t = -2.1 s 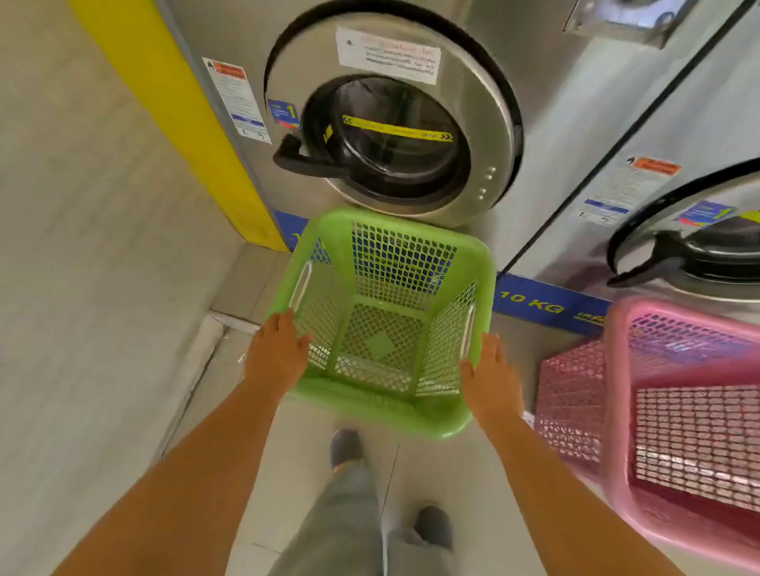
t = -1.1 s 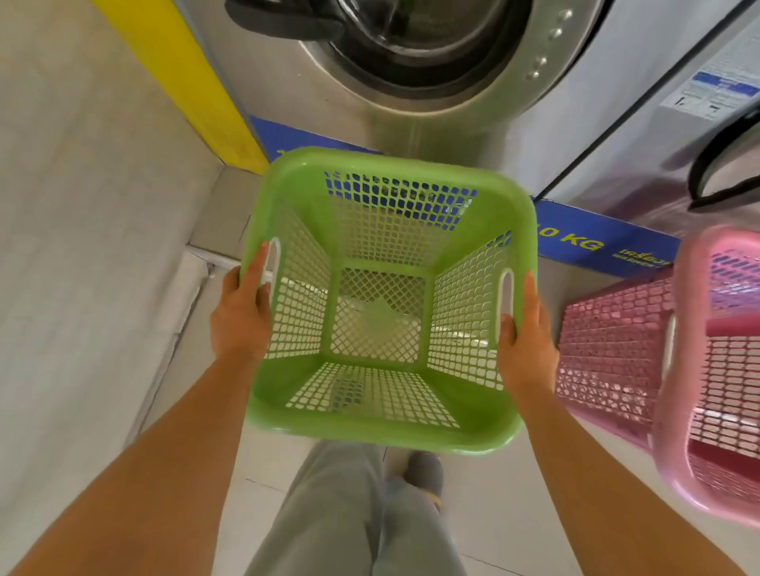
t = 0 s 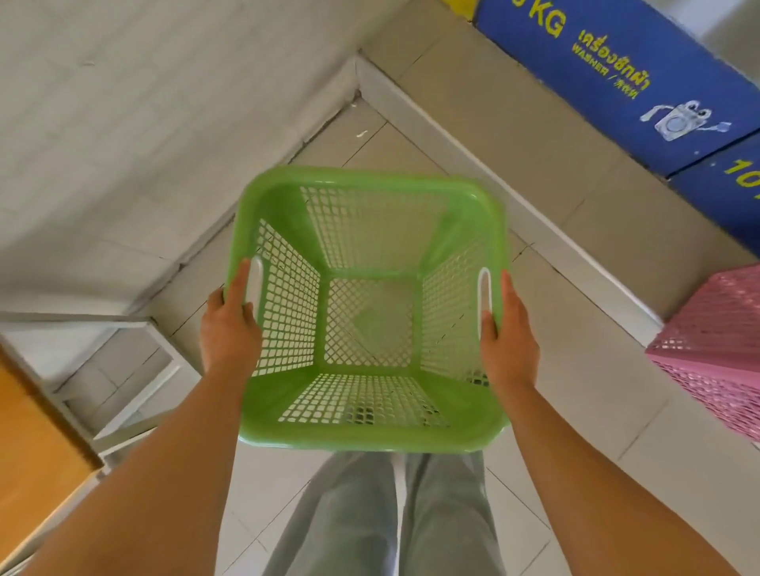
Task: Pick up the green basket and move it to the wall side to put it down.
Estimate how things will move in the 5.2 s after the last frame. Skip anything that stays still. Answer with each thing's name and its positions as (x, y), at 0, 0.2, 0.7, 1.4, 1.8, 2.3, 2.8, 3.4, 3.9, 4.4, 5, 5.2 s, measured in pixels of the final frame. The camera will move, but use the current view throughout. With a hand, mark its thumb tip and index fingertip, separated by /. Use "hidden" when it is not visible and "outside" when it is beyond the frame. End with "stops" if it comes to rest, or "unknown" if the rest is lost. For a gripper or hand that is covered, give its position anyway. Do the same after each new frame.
green plastic laundry basket: (370, 314) (347, 325) (343, 331) (292, 295) stops
pink plastic laundry basket: (718, 344) (718, 344) (718, 344) (718, 344) (718, 344) (718, 344) outside outside outside (667, 460) (605, 426) (607, 428)
left hand: (246, 306)/(243, 259) (217, 328)/(214, 285) (232, 356)/(213, 316) (388, 370)/(363, 332) (735, 497)/(696, 434) outside outside outside outside (591, 426)/(600, 368) (518, 417)/(520, 360) (527, 418)/(516, 362)
right hand: (491, 312)/(509, 272) (447, 319)/(461, 282) (424, 336)/(437, 295) (589, 449)/(616, 408) outside outside outside outside outside outside (754, 481)/outside (734, 488)/outside

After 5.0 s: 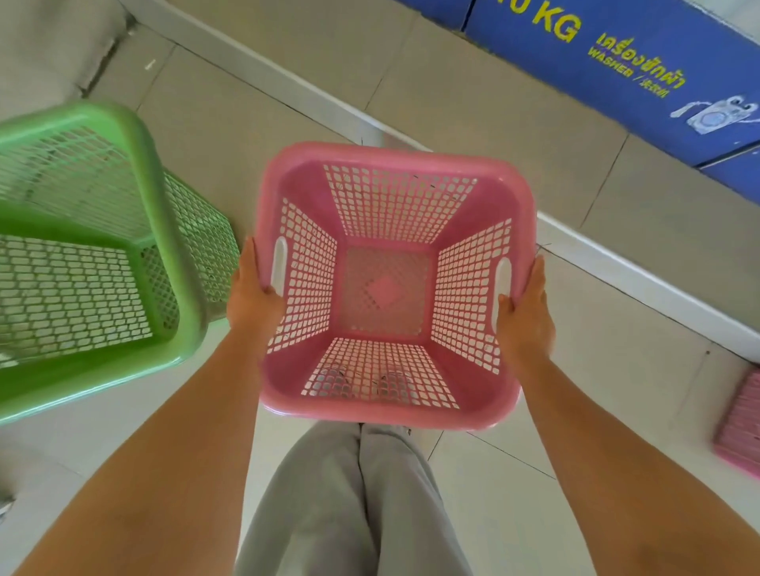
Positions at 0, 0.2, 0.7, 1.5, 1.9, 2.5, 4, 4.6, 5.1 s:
green plastic laundry basket: (101, 261) (101, 261) (101, 261) (155, 260) (163, 260) (118, 366) outside outside outside
left hand: (267, 296)/(248, 233) (282, 295)/(252, 238) (245, 309)/(218, 271) outside outside outside unknown
right hand: (511, 293)/(546, 257) (501, 307)/(542, 270) (428, 305)/(454, 261) (119, 247)/(138, 197) (155, 237)/(149, 184) (61, 353)/(14, 283) outside outside outside

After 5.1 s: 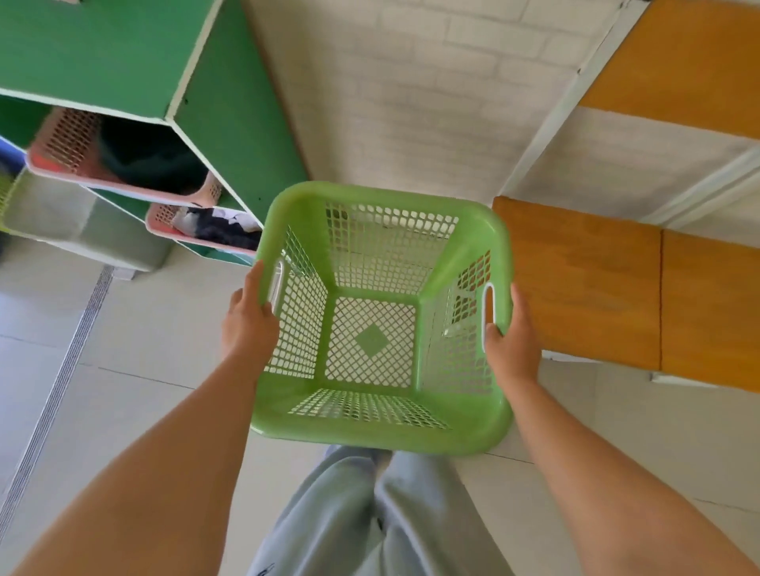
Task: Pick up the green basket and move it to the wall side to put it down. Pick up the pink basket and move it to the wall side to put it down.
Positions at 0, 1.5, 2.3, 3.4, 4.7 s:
green plastic laundry basket: (380, 323) (382, 247) (382, 223) stops
left hand: (261, 306)/(260, 262) (317, 232)/(310, 200) (372, 273)/(369, 250) outside outside
right hand: (496, 325)/(518, 283) (446, 257)/(466, 234) (499, 373)/(532, 359) outside outside

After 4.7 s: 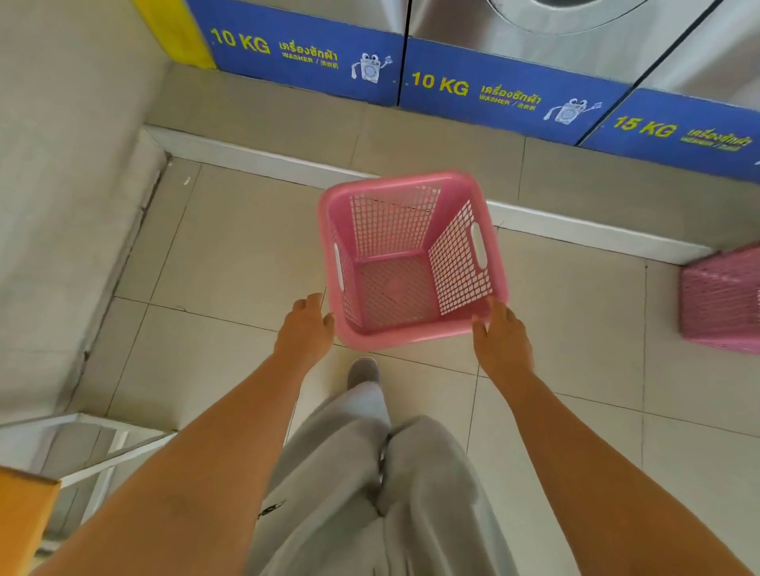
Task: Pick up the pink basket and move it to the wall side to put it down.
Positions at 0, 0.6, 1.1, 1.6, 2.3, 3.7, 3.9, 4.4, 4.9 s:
pink plastic laundry basket: (407, 264) (398, 283) (399, 288) (379, 295) (291, 410) outside outside hidden hidden
left hand: (330, 311)/(318, 293) (349, 263)/(330, 244) (334, 268)/(320, 238) (281, 307)/(264, 275) outside unknown
right hand: (477, 318)/(490, 299) (481, 246)/(494, 224) (481, 242)/(486, 212) (469, 224)/(464, 184) (339, 340)/(288, 305) outside unknown

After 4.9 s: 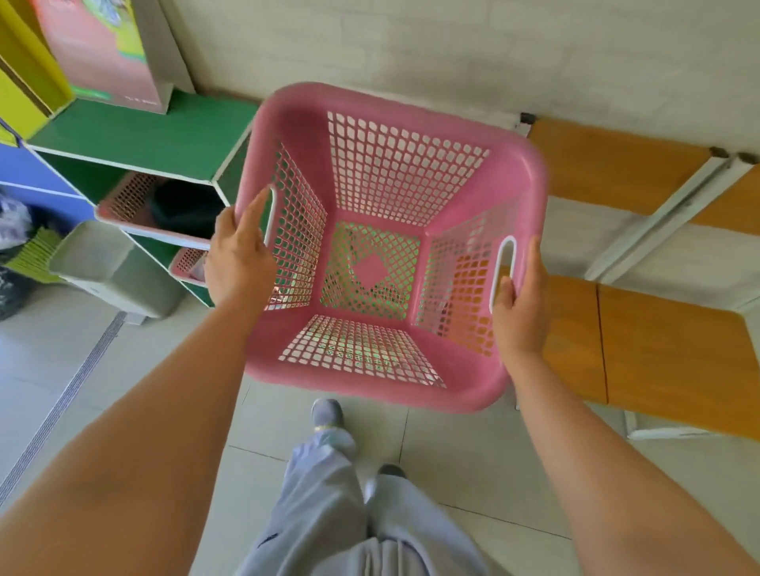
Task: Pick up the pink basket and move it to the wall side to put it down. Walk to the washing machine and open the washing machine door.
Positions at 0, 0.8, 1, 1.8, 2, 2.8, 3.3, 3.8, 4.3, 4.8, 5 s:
pink plastic laundry basket: (385, 252) (367, 249) (366, 258) (363, 283) (363, 283) (363, 283) hidden hidden hidden hidden hidden
left hand: (251, 237)/(263, 189) (290, 229)/(303, 209) (294, 242)/(308, 221) (317, 276)/(310, 259) (329, 277)/(324, 260) (554, 395)/(555, 377) outside outside outside outside outside
right hand: (508, 277)/(537, 236) (440, 265)/(456, 241) (434, 274)/(450, 252) (412, 307)/(426, 293) (425, 316)/(442, 303) (680, 553)/(702, 548) outside outside outside unknown

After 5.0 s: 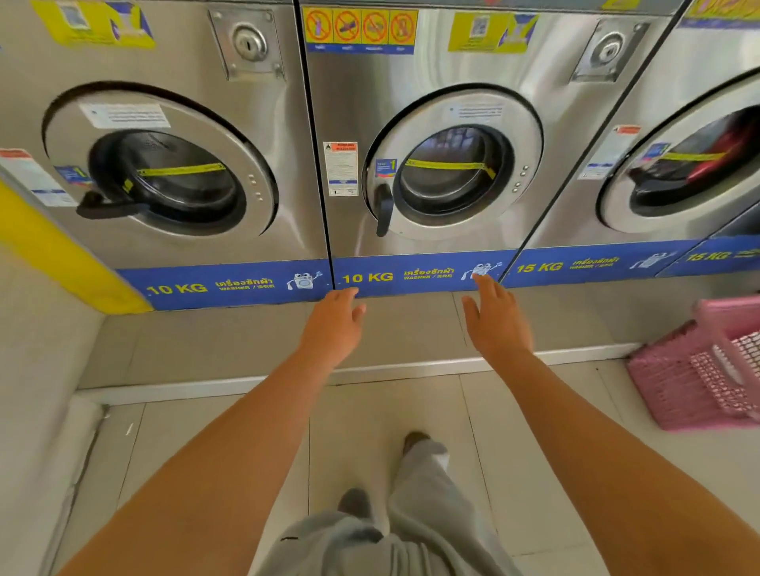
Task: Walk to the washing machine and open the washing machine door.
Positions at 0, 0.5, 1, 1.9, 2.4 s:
round steel washing machine door: (455, 164) (455, 164) (450, 174) (476, 213) (527, 240)
left hand: (360, 303)/(353, 288) (392, 180)/(378, 165) (408, 137)/(390, 118) (439, 174)/(438, 161) (535, 212)/(538, 178)
right hand: (469, 298)/(478, 278) (453, 150)/(462, 122) (457, 128)/(463, 98) (478, 142)/(492, 134) (578, 173)/(580, 145)

